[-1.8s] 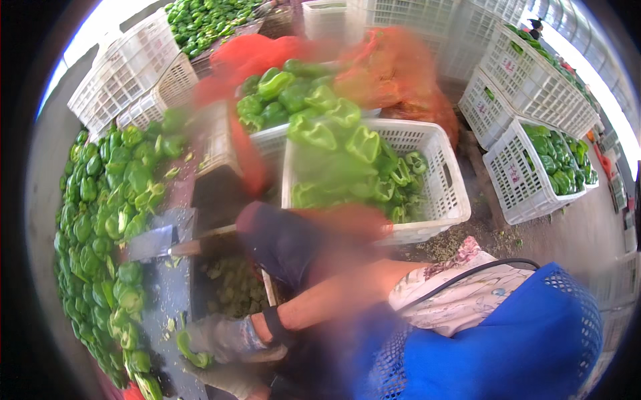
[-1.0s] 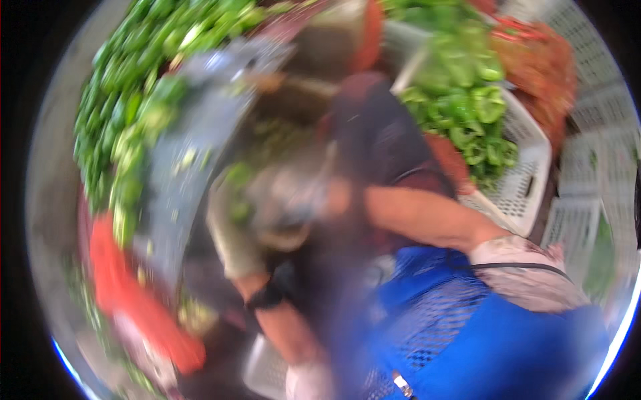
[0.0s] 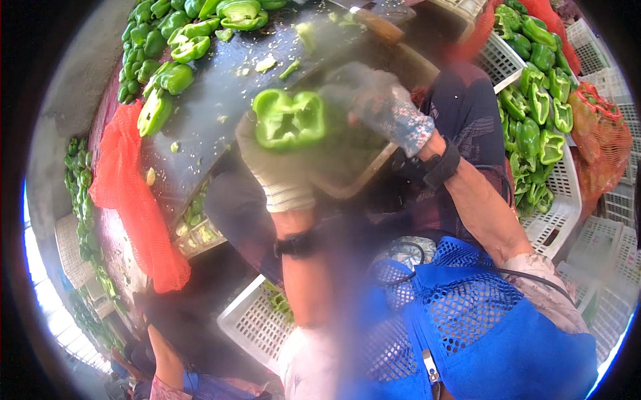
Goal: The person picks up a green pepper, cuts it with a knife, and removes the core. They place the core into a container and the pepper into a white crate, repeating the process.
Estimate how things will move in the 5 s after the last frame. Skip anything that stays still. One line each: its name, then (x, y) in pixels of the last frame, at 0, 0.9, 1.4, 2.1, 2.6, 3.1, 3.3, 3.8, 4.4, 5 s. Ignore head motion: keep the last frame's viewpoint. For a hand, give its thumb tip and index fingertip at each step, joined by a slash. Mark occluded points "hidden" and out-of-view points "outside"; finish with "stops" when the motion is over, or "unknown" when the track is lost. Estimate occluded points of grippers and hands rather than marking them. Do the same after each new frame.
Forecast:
green pepper half: (288, 118) (341, 98) (529, 91) hidden hidden hidden hidden hidden hidden hidden
green pepper with stem: hidden hidden hidden (137, 74) (137, 74) (137, 74) (137, 74) (150, 66) (160, 67) (147, 85)
large green pepper half with pale core: (154, 112) (154, 112) (163, 105) (201, 48) (198, 106) stops
glossy lobed green pepper half: (176, 78) (176, 78) (176, 78) (237, 68) (261, 70) stops
hollow green pepper half: hidden hidden hidden (199, 46) (199, 46) (199, 46) (197, 53) (226, 66) stops
split green pepper piece: hidden hidden (254, 18) (238, 21) (253, 23) stops
long green pepper piece: (190, 49) (190, 49) (190, 49) (190, 49) (190, 49) (208, 28) (202, 38) (198, 58) stops
left hand: (244, 115)/(267, 93) (303, 93)/(304, 78) (147, 81)/(140, 98) (209, 66)/(194, 60) (153, 56)/(149, 61) (190, 34)/(190, 33) (195, 43)/(194, 37) (158, 56)/(155, 54) (170, 58)/(156, 57) (156, 80)/(144, 68)
right hand: (325, 91)/(336, 69) (361, 87)/(350, 59) (545, 84)/(550, 63) (250, 28)/(244, 2) (232, 4)/outside (233, 4)/(223, 3) (215, 30)/(207, 33) outside (217, 13)/(209, 13) (256, 3)/(246, 1)

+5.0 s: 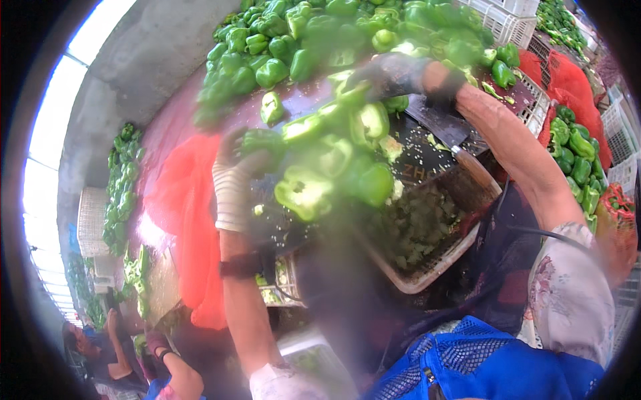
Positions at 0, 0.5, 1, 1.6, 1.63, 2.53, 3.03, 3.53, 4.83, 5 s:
cleaver with wooden handle: (449, 138) (449, 138) (442, 127) (320, 218) (307, 233) (321, 163) (426, 222) stops
green pepper with stem: (258, 148) (400, 196) (398, 212) (270, 217) (267, 220) (266, 217) (302, 288) (408, 280) hidden hidden
left hand: (267, 146)/(251, 122) (390, 201)/(346, 151) (393, 218)/(372, 189) (288, 218)/(252, 205) (285, 220)/(250, 207) (276, 220)/(255, 209) (326, 277)/(286, 234) (404, 262)/(384, 237) (386, 240)/(391, 230) (376, 236)/(382, 226)
right hand: (369, 97)/(357, 87) (403, 208)/(398, 148) (450, 140)/(448, 131) (387, 256)/(365, 222) (371, 261)/(350, 229) (345, 191)/(326, 160) (336, 279)/(326, 263) (405, 271)/(402, 248) (387, 266)/(382, 239) (394, 255)/(387, 233)

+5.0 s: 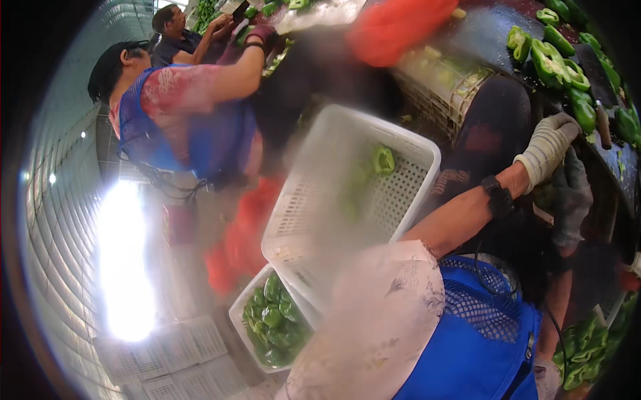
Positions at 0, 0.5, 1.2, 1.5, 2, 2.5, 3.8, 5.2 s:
green pepper with stem: hidden (559, 161) (551, 157) (546, 166) (549, 155) hidden (568, 150) hidden
left hand: (575, 126)/(581, 128) (573, 145)/(580, 142) (565, 135)/(572, 148) (559, 177)/(571, 172) (565, 134)/(572, 146) (573, 156)/(578, 155) (580, 125)/(589, 124) unknown
right hand: (556, 162)/(565, 145) (558, 177)/(557, 173) (547, 173)/(548, 155) (534, 181)/(532, 177) (550, 166)/(560, 159) (550, 157)/(552, 153) (568, 156)/(576, 142) unknown

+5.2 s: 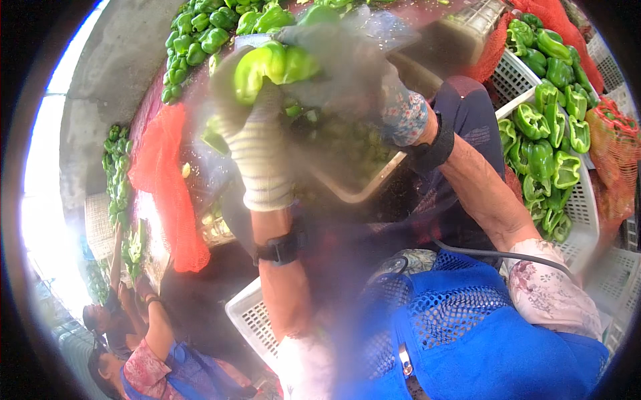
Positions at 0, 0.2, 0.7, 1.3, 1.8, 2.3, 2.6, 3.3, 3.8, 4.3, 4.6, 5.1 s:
green pepper with stem: (274, 70) (277, 86) (318, 98) hidden hidden hidden hidden hidden hidden hidden hidden hidden
small green pepper half: (214, 136) (214, 136) (214, 136) (211, 135) (232, 151) (267, 160) (283, 161) (306, 159) (312, 168) (309, 161) (295, 163) (313, 169)
left hand: (274, 73)/(247, 48) (277, 90)/(258, 70) (256, 117)/(275, 103) (230, 133)/(207, 129) (246, 146)/(190, 121) (221, 159)/(261, 127) (243, 151)/(282, 126) (261, 150)/(303, 130) (297, 147)/(310, 137) (290, 145)/(304, 134) (265, 153)/(282, 137) (298, 148)/(311, 142)
right hand: (283, 82)/(276, 41) (294, 99)/(284, 58) (335, 96)/(316, 80) (354, 120)/(327, 98) (229, 134)/(234, 119) (290, 165)/(273, 141) (303, 174)/(285, 159) (324, 178)/(312, 163) (329, 187)/(325, 183) (315, 155)/(315, 151) (308, 146)/(294, 130) (326, 177)/(319, 169)

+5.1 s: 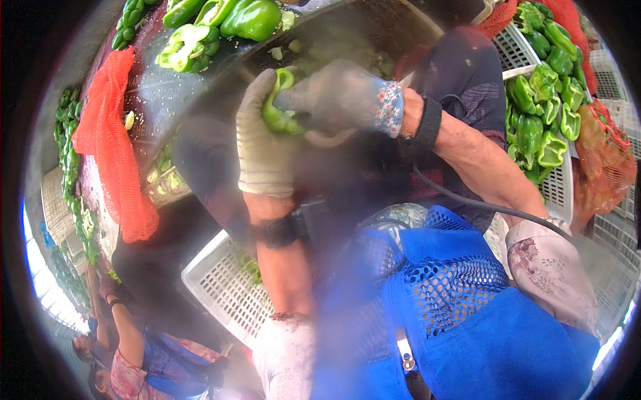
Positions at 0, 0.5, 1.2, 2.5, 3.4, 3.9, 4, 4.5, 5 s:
small green pepper half: (282, 104) (274, 93) (262, 91) (266, 69) (280, 76) outside (244, 90) hidden hidden
left hand: (267, 76)/(284, 71) (237, 74)/(270, 53) (213, 83)/(253, 42) (275, 69)/(253, 48) (318, 60)/(274, 25) (225, 44)/(253, 3) (229, 76)/(249, 31) (330, 50)/(329, 27) (267, 64)/(301, 55)
right hand: (299, 114)/(290, 104) (305, 45)/(307, 29) (311, 30)/(309, 28) (312, 71)/(297, 35) (268, 60)/(253, 22) (284, 51)/(267, 21) (263, 89)/(248, 63) (386, 80)/(380, 54) (632, 153)/(631, 143)

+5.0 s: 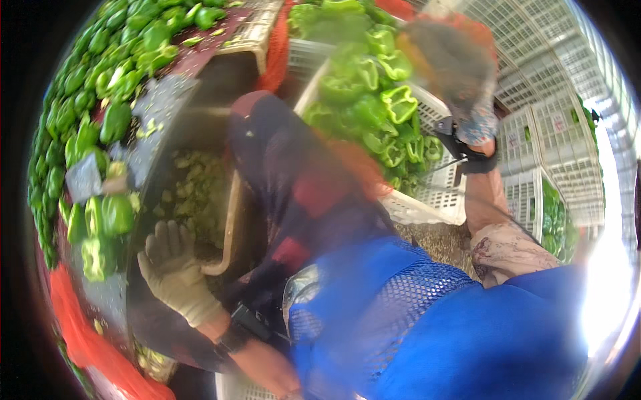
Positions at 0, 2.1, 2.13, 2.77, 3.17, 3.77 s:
whole green bell pepper: hidden hidden hidden (371, 45) (346, 39) (166, 144)
left hand: (141, 255)/(150, 238) (178, 223)/(191, 215) (179, 221)/(191, 213) (178, 233)/(186, 231) (167, 183)/(186, 174) (192, 152)/(171, 130)
right hand: (413, 26)/(407, 21) (347, 107)/(343, 99) (344, 109)/(342, 99) (359, 70)/(359, 65) (336, 33)/(351, 24) (330, 3)/(331, 2)

